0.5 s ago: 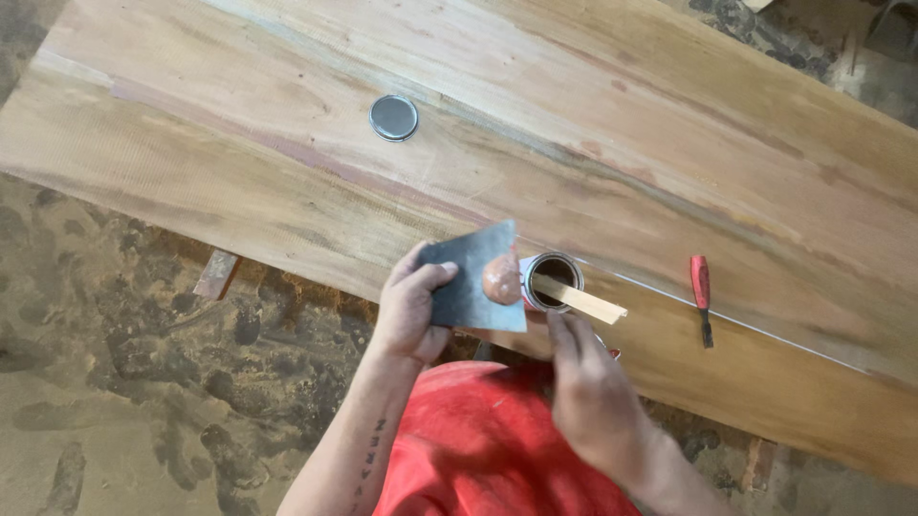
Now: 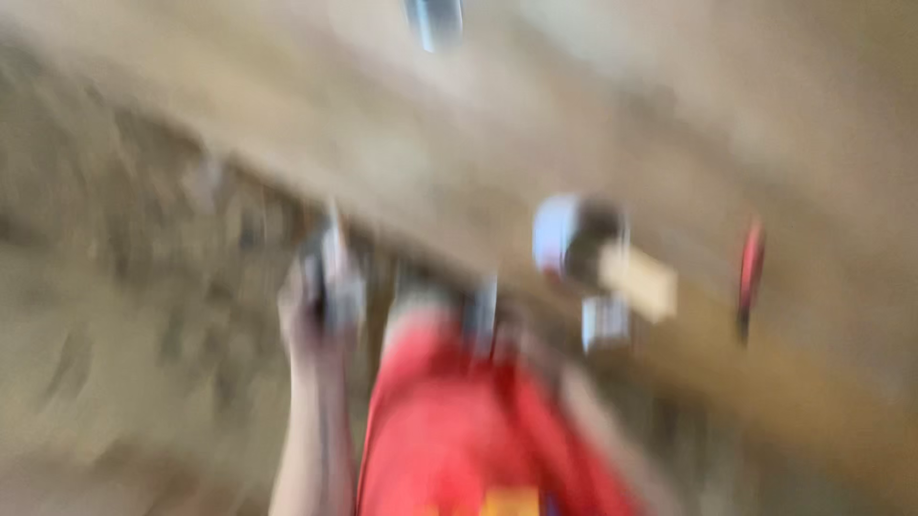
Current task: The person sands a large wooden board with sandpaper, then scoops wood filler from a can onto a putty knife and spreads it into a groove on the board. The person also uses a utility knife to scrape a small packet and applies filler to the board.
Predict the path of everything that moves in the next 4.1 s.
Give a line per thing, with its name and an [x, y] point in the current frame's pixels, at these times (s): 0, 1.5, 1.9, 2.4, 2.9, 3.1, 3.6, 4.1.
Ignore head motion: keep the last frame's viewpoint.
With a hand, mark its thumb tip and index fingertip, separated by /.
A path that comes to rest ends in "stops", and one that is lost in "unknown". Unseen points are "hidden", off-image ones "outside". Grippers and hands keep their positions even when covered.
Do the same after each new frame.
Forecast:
metal scraper with a blob of filler: [337, 272] [398, 218] [377, 245] [402, 252] [449, 237] [467, 235] [475, 246] [480, 256]
plain dark metal scraper: [483, 312] [570, 179] [527, 168] [585, 124] [568, 168] [577, 210] [563, 251] [558, 284]
left hand: [309, 255]/[321, 246] [367, 215]/[377, 182] [344, 245]/[342, 225] [372, 260]/[365, 228] [421, 242]/[419, 216] [437, 237]/[431, 214] [452, 249]/[440, 222] [456, 260]/[448, 247]
right hand: [499, 313]/[492, 300] [582, 122]/[551, 114] [561, 78]/[544, 60] [599, 161]/[599, 104] [576, 202]/[581, 178] [574, 243]/[572, 198] [557, 306]/[548, 238] [561, 332]/[555, 274]

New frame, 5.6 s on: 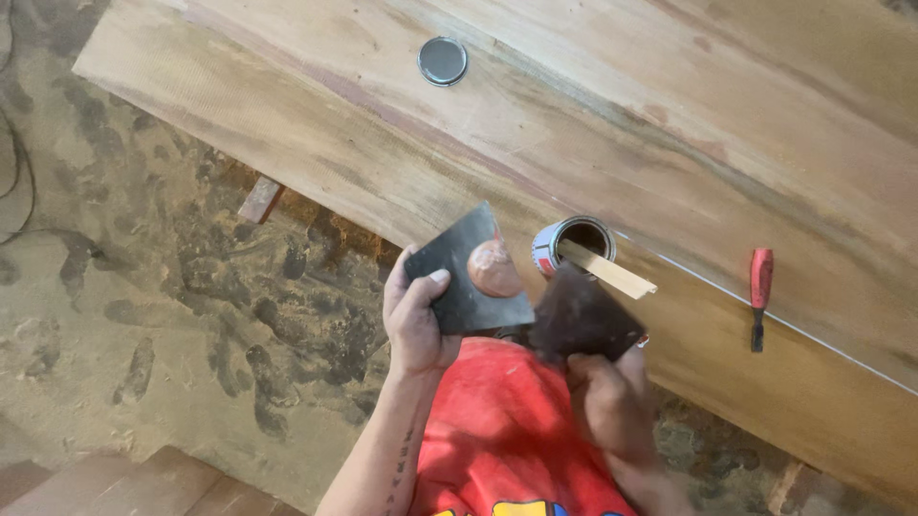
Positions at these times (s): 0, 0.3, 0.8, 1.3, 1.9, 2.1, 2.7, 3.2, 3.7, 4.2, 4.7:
metal scraper with a blob of filler: [468, 275] [499, 279] [460, 254] [509, 284] [522, 275] [487, 261] [528, 257] [519, 260] [517, 258] [526, 262] [530, 261]
plain dark metal scraper: [582, 317] [596, 323] [601, 305] [610, 306] [574, 328] [606, 337] [705, 359] [679, 362] [694, 353] stops
left hand: [444, 278]/[436, 255] [472, 280]/[462, 253] [430, 258]/[429, 239] [486, 278]/[504, 257] [499, 269]/[519, 251] [468, 260]/[490, 238] [504, 262]/[505, 250] [498, 266]/[499, 259] [494, 262]/[502, 254] [504, 266]/[510, 260] [487, 253]/[499, 263]
right hand: [573, 359]/[567, 314] [577, 365]/[575, 315] [592, 342]/[579, 298] [621, 324]/[606, 282] [594, 346]/[574, 308] [616, 348]/[613, 309] [723, 368]/[732, 361] [695, 364]/[705, 365] [616, 359]/[651, 341] [611, 352]/[633, 342] [619, 344]/[640, 343]

